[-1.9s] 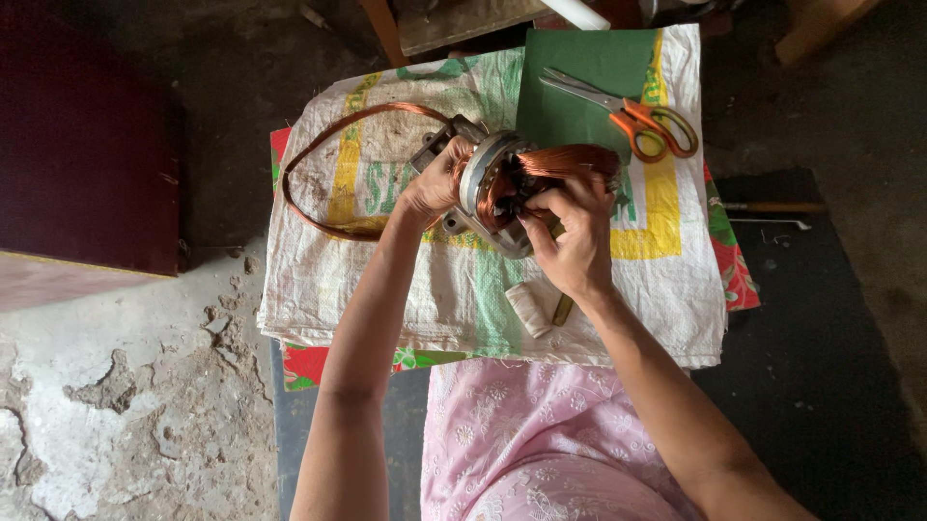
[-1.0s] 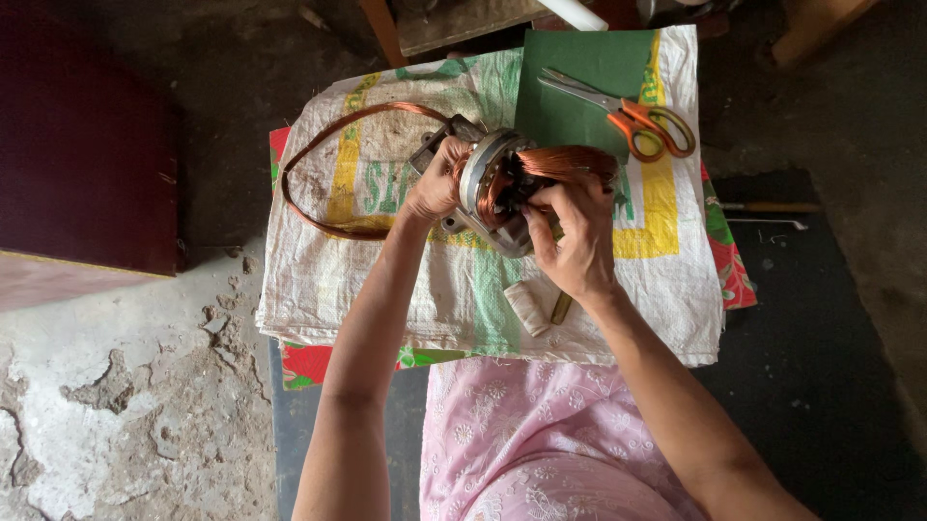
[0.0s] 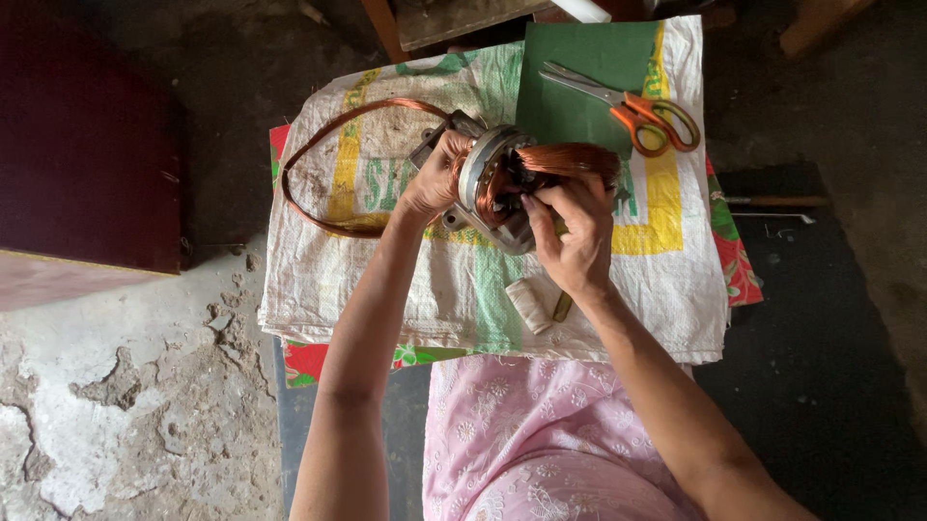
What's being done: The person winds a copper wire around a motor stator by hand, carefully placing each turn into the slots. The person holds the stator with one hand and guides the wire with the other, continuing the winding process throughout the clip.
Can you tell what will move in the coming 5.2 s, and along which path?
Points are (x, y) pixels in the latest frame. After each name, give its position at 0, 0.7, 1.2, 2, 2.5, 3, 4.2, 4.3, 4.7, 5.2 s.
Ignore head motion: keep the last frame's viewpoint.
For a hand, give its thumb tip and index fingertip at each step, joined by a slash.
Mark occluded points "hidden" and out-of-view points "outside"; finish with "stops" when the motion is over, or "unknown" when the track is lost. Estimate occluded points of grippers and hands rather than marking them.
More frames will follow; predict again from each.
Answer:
left hand: (467, 168)/(495, 178) (460, 166)/(493, 173) (468, 169)/(488, 181) (463, 167)/(492, 174) (470, 166)/(492, 176) (471, 166)/(492, 176) (466, 177)/(480, 177) (470, 173)/(476, 178) (475, 176)/(468, 158) (476, 178)/(472, 159)

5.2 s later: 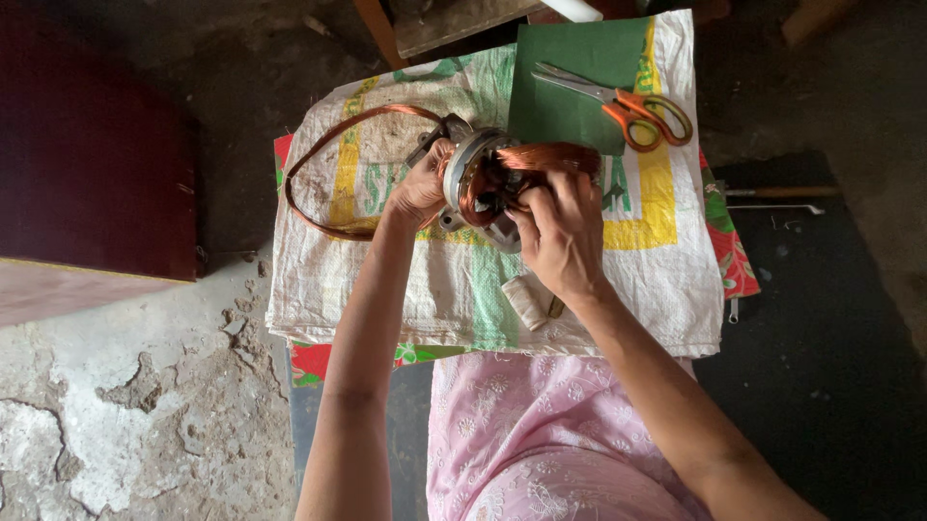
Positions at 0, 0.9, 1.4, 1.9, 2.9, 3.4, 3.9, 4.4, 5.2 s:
left hand: (473, 180)/(469, 162) (463, 172)/(468, 157) (474, 179)/(470, 162) (473, 183)/(473, 163) (481, 185)/(483, 173) (476, 170)/(483, 181) (474, 177)/(490, 182) stops

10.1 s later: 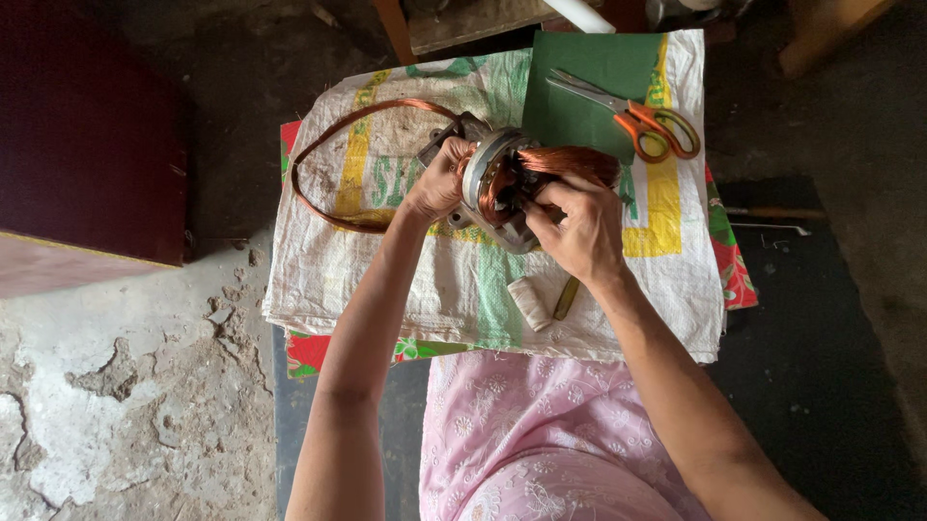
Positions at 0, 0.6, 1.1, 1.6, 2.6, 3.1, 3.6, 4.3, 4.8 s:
left hand: (485, 172)/(500, 175) (478, 168)/(505, 173) (499, 175)/(507, 169) (468, 170)/(494, 176) (489, 175)/(499, 174) (481, 173)/(472, 152) (486, 177)/(497, 152) stops
right hand: (527, 205)/(536, 200) (528, 210)/(538, 203) (530, 210)/(537, 201) (524, 212)/(529, 203) (527, 210)/(532, 202) (534, 210)/(535, 198) (532, 214)/(535, 203) (535, 244)/(552, 220) (541, 232)/(554, 211)

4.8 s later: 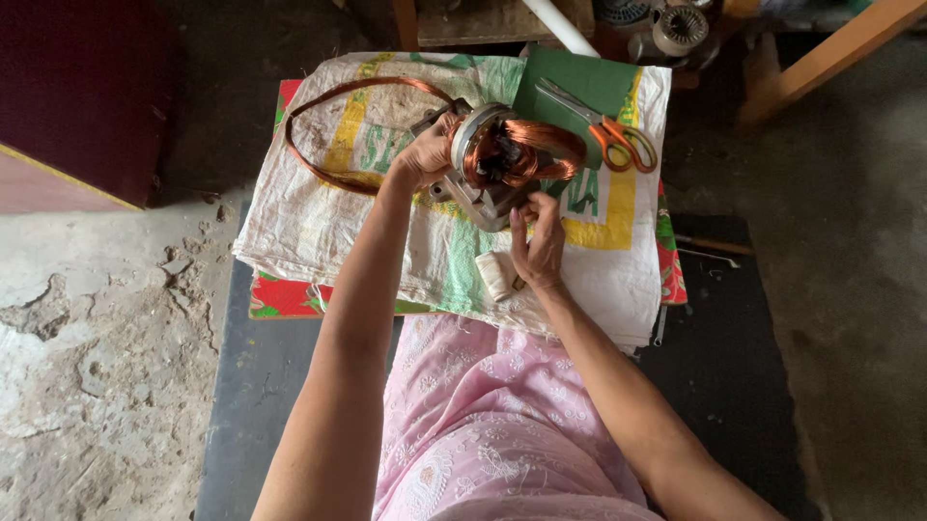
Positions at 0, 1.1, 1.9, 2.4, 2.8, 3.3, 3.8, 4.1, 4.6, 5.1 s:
left hand: (478, 152)/(491, 131) (485, 148)/(492, 139) (473, 151)/(466, 138) (473, 155)/(472, 153) (487, 147)/(484, 157) (477, 149)/(481, 143) (445, 155)/(449, 118) (485, 197)/(441, 122) (495, 190)/(449, 118) (490, 195)/(450, 122)
right hand: (516, 211)/(530, 195) (514, 190)/(515, 164) (512, 184)/(519, 180) (511, 186)/(521, 186) (512, 186)/(520, 180) (508, 189)/(517, 181) (517, 199)/(518, 155) (521, 208)/(514, 164) (519, 212)/(509, 160) (513, 220)/(500, 170)

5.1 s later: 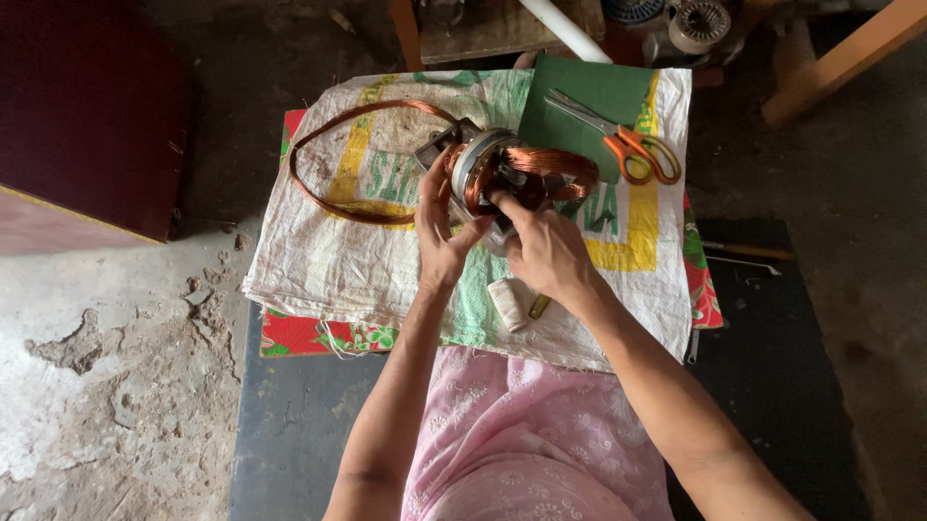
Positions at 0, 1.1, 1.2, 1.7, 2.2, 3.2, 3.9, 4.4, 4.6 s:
left hand: (493, 222)/(449, 148) (477, 170)/(482, 158) (470, 162)/(479, 150) (462, 162)/(469, 156) (465, 170)/(474, 154) (469, 172)/(481, 158) (480, 167)/(492, 162) (482, 167)/(483, 154) (481, 171)/(490, 169)
right hand: (521, 243)/(505, 192) (515, 238)/(514, 186) (517, 237)/(516, 187) (534, 245)/(521, 178) (530, 240)/(515, 178) (531, 234)/(516, 178) (530, 230)/(515, 179) (522, 209)/(520, 201) (520, 210)/(519, 200)

